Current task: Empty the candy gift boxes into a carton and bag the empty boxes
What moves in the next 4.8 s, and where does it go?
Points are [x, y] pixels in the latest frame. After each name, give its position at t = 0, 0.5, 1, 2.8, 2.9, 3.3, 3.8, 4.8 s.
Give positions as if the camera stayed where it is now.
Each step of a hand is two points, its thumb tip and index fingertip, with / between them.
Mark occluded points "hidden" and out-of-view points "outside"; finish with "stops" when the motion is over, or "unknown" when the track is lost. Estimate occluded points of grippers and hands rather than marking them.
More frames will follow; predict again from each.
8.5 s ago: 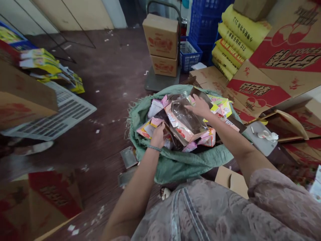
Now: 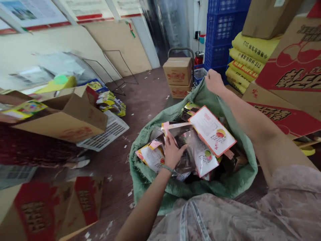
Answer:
green woven sack: [193, 151] [198, 150] [197, 149] [195, 144] [197, 143] [209, 138] stops
gray empty box tray: hidden hidden hidden hidden hidden hidden [96, 213] [139, 168]
left hand: [186, 143]/[169, 132] [199, 130]/[184, 120] [196, 125]/[181, 119] [195, 123]/[190, 115] [195, 124]/[189, 114] [118, 159]/[114, 147] outside [133, 195]/[133, 187]
right hand: [207, 78]/[205, 80] [201, 101]/[202, 95] [210, 106]/[220, 112] [206, 126]/[208, 127] [206, 126]/[208, 126] [204, 122]/[209, 111] [109, 231]/[110, 225] [141, 166]/[146, 164]

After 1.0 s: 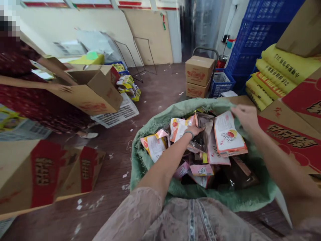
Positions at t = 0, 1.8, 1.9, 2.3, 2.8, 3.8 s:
green woven sack: [201, 154] [198, 148] [200, 147] [214, 146] stops
gray empty box tray: hidden hidden hidden hidden [94, 188] [139, 155]
left hand: [206, 129]/[193, 120] [206, 128]/[202, 118] [206, 128]/[202, 117] [127, 143]/[126, 130] outside [128, 179]/[129, 171]
right hand: [229, 115]/[238, 124] [216, 133]/[217, 135] [216, 133]/[217, 134] [219, 130]/[227, 120] [100, 211]/[102, 203] [142, 154]/[146, 153]

